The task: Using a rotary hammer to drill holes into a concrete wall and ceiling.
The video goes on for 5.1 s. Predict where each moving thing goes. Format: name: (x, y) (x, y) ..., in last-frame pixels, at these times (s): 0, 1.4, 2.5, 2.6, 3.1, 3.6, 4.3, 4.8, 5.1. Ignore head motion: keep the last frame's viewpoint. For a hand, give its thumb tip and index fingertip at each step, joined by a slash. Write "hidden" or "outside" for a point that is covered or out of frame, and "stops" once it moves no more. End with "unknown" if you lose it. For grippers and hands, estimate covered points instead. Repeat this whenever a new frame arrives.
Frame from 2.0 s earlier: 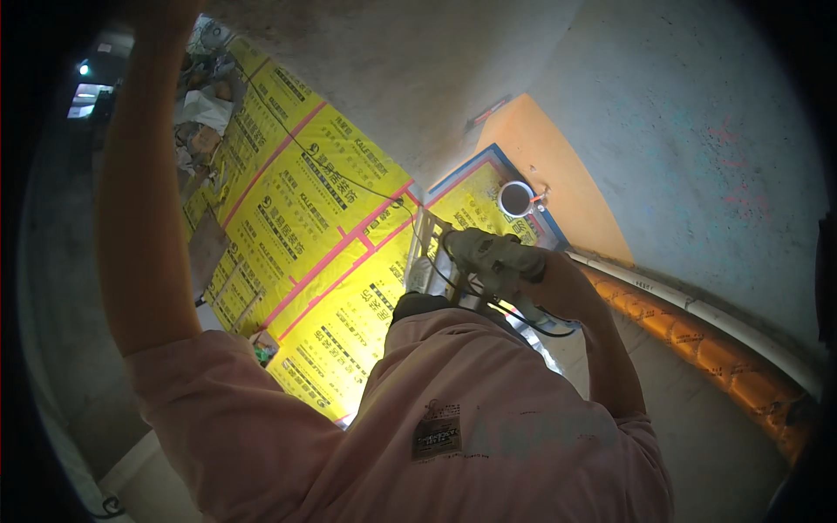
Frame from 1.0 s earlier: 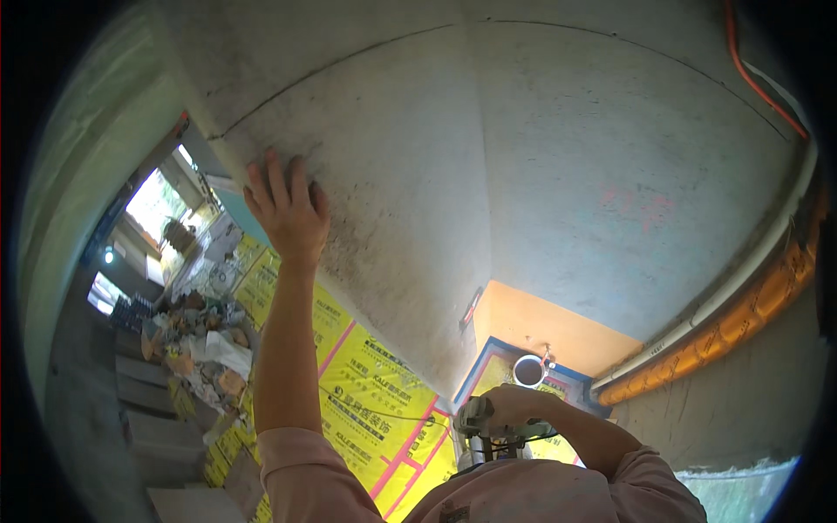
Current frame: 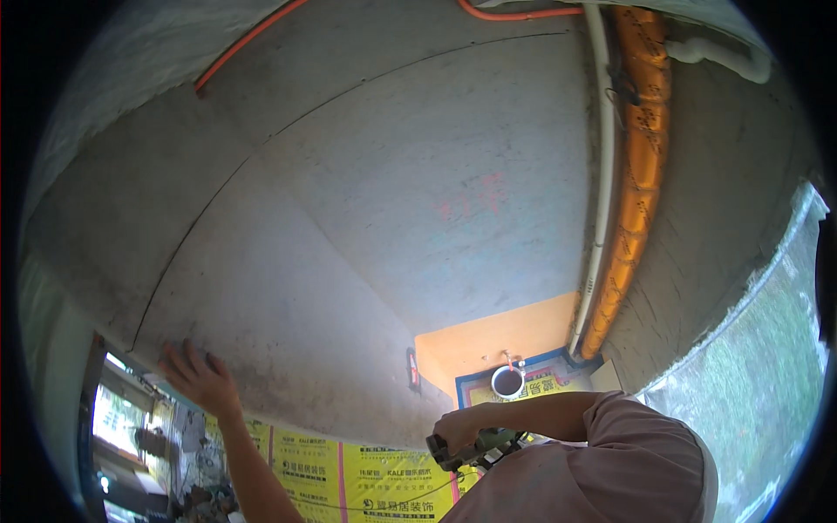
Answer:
green and grey rotary hammer: (473, 450) (480, 448) (475, 448) (476, 448) (473, 446) (466, 444) (392, 386) (293, 299) (284, 294)
left hand: (203, 355)/(184, 339) (199, 355)/(183, 340) (206, 356)/(186, 341) (206, 356)/(187, 341) (209, 354)/(187, 341) (323, 449)/(300, 447) (364, 396)/(351, 385) (258, 317)/(261, 330) (254, 314)/(256, 327)
right hand: (455, 454)/(456, 449) (454, 458)/(457, 454) (457, 453)/(452, 445) (456, 453)/(452, 444) (456, 453)/(453, 446) (462, 448)/(465, 443) (446, 404)/(419, 388) (372, 265)/(343, 244) (364, 261)/(336, 240)

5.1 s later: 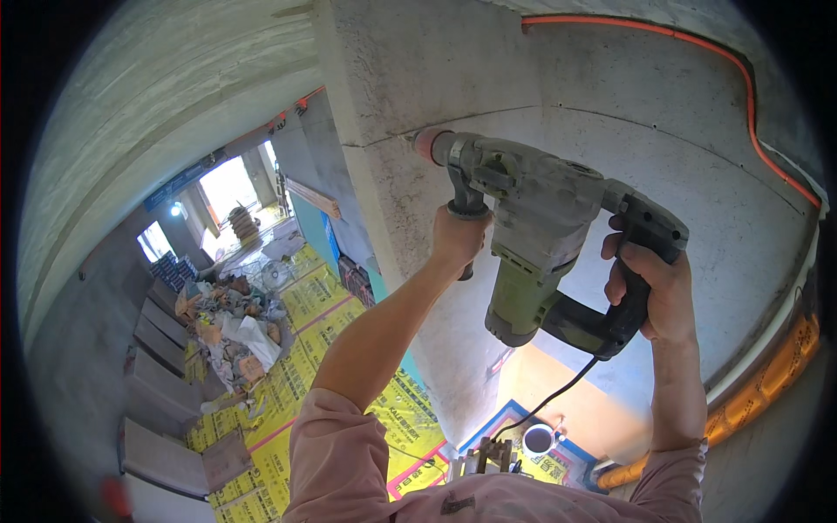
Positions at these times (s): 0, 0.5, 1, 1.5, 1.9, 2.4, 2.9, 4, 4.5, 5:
green and grey rotary hammer: (541, 220) (542, 214) (543, 207) (540, 203) (544, 205) (549, 206) (550, 202) (550, 201) (555, 201) (559, 200)
left hand: (489, 211)/(483, 221) (490, 206)/(487, 215) (491, 200)/(489, 211) (489, 202)/(486, 211) (491, 209)/(486, 216) (493, 211)/(486, 217) (496, 208)/(490, 214) (497, 207)/(488, 215) (500, 205)/(493, 212) (507, 201)/(501, 211)
right hand: (628, 248)/(615, 222) (628, 235)/(614, 210) (621, 228)/(610, 209) (625, 228)/(612, 208) (625, 225)/(614, 207) (631, 223)/(622, 213) (633, 221)/(626, 213) (636, 225)/(629, 214) (636, 223)/(625, 207) (643, 220)/(635, 205)

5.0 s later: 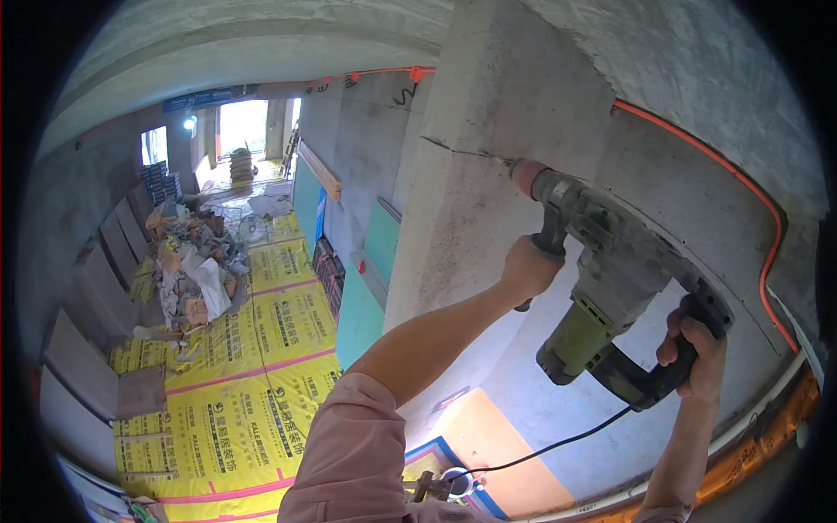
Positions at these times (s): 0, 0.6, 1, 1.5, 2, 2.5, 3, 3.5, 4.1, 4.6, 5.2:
green and grey rotary hammer: (615, 277) (618, 272) (620, 271) (618, 274) (621, 273) (619, 272) (601, 262) (597, 254) (589, 257) (590, 366) (410, 477)
left hand: (556, 258)/(548, 264) (569, 259)/(563, 264) (575, 259)/(567, 262) (481, 234)/(459, 208) (419, 194)/(411, 205) (421, 195)/(410, 207) (422, 195)/(410, 206) (510, 273)/(493, 248) (534, 244)/(530, 246) (544, 330)/(542, 331) (360, 449)/(375, 447)
right hand: (685, 319)/(680, 305) (688, 326)/(687, 310) (692, 323)/(690, 303) (694, 309)/(690, 297) (697, 305)/(690, 298) (696, 303)/(689, 296) (670, 305)/(669, 297) (670, 287)/(665, 279) (658, 286)/(653, 287) (631, 427)/(634, 411) (481, 522)/(482, 490)

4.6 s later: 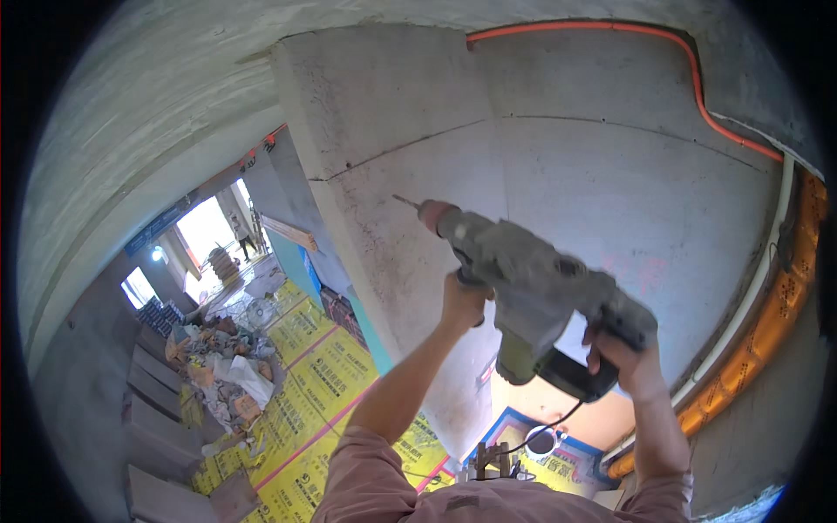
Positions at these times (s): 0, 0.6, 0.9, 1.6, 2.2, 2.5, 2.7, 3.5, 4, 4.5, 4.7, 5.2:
green and grey rotary hammer: (536, 294) (452, 458) (391, 485) (450, 459) (414, 423) (380, 411) (432, 377) (542, 191) (541, 184) (539, 171) (539, 169) (532, 172)
left hand: (489, 280)/(489, 282) (410, 452)/(424, 445) (366, 488)/(378, 484) (407, 468)/(417, 462) (395, 432)/(404, 423) (354, 419)/(360, 411) (375, 375)/(377, 369) (500, 186)/(496, 188) (503, 181)/(498, 184) (497, 175)/(495, 183) (494, 174)/(493, 184) (490, 174)/(488, 178)
right hand: (595, 338)/(591, 320) (514, 477)/(504, 447) (435, 477)/(423, 466) (513, 441)/(501, 429) (470, 420)/(457, 410) (468, 399)/(446, 382) (538, 359)/(514, 332) (594, 183)/(586, 185) (590, 178)/(583, 176) (589, 161)/(585, 162) (590, 158)/(586, 163) (583, 158)/(582, 165)

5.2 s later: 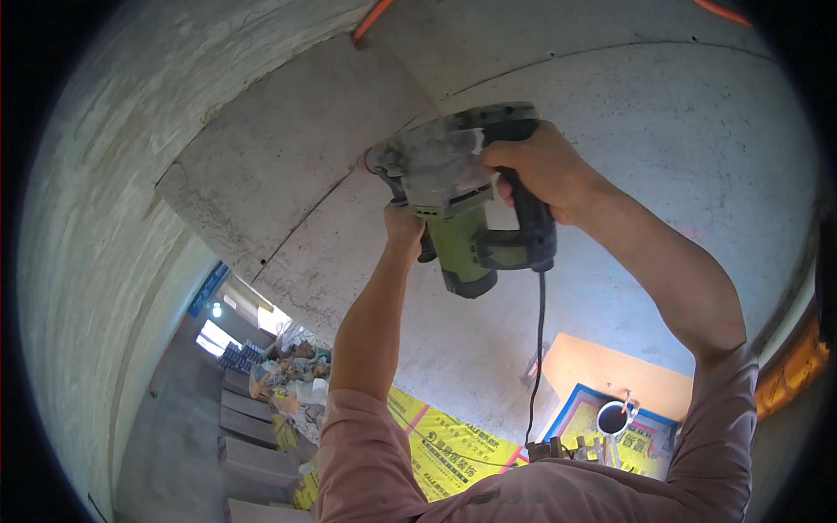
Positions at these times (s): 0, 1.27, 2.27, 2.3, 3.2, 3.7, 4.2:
green and grey rotary hammer: (452, 186) (452, 179) (482, 133) (481, 132) (472, 135) stops
left hand: (424, 193)/(426, 197) (431, 196)/(431, 198) (459, 158)/(460, 168) (460, 159)/(461, 169) (454, 169)/(460, 177) (457, 162)/(461, 171) (460, 160)/(463, 170)
right hand: (483, 157)/(489, 167) (485, 153)/(489, 155) (498, 100)/(503, 94) (498, 100)/(503, 95) (505, 107)/(509, 100) (489, 98)/(495, 92) (502, 98)/(506, 88)

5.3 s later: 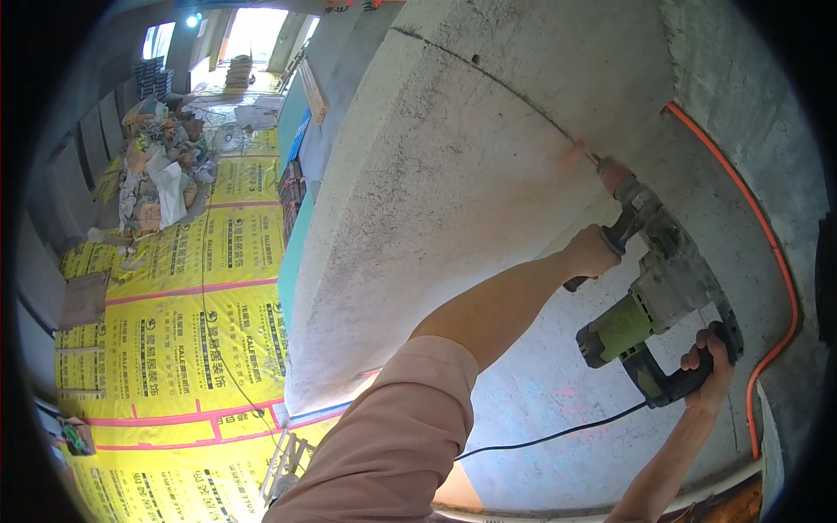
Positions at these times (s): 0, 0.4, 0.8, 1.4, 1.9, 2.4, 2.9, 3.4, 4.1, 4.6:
green and grey rotary hammer: (664, 284) (664, 282) (662, 281) (662, 281) (662, 282) (660, 282) (658, 280) (652, 276) (652, 281) (658, 306)
left hand: (615, 259)/(603, 259) (613, 260)/(604, 256) (614, 258)/(605, 254) (615, 257)/(607, 251) (614, 256)/(607, 250) (615, 255)/(606, 250) (612, 253)/(603, 247) (608, 251)/(599, 244) (586, 261)/(571, 253) (594, 280)/(589, 268)
right hand: (710, 334)/(710, 326) (709, 333)/(710, 324) (707, 333)/(707, 324) (702, 333)/(705, 325) (703, 331)/(705, 324) (702, 331)/(704, 324) (699, 327)/(700, 320) (700, 322)/(698, 314) (699, 325)/(696, 321) (694, 349)/(688, 340)

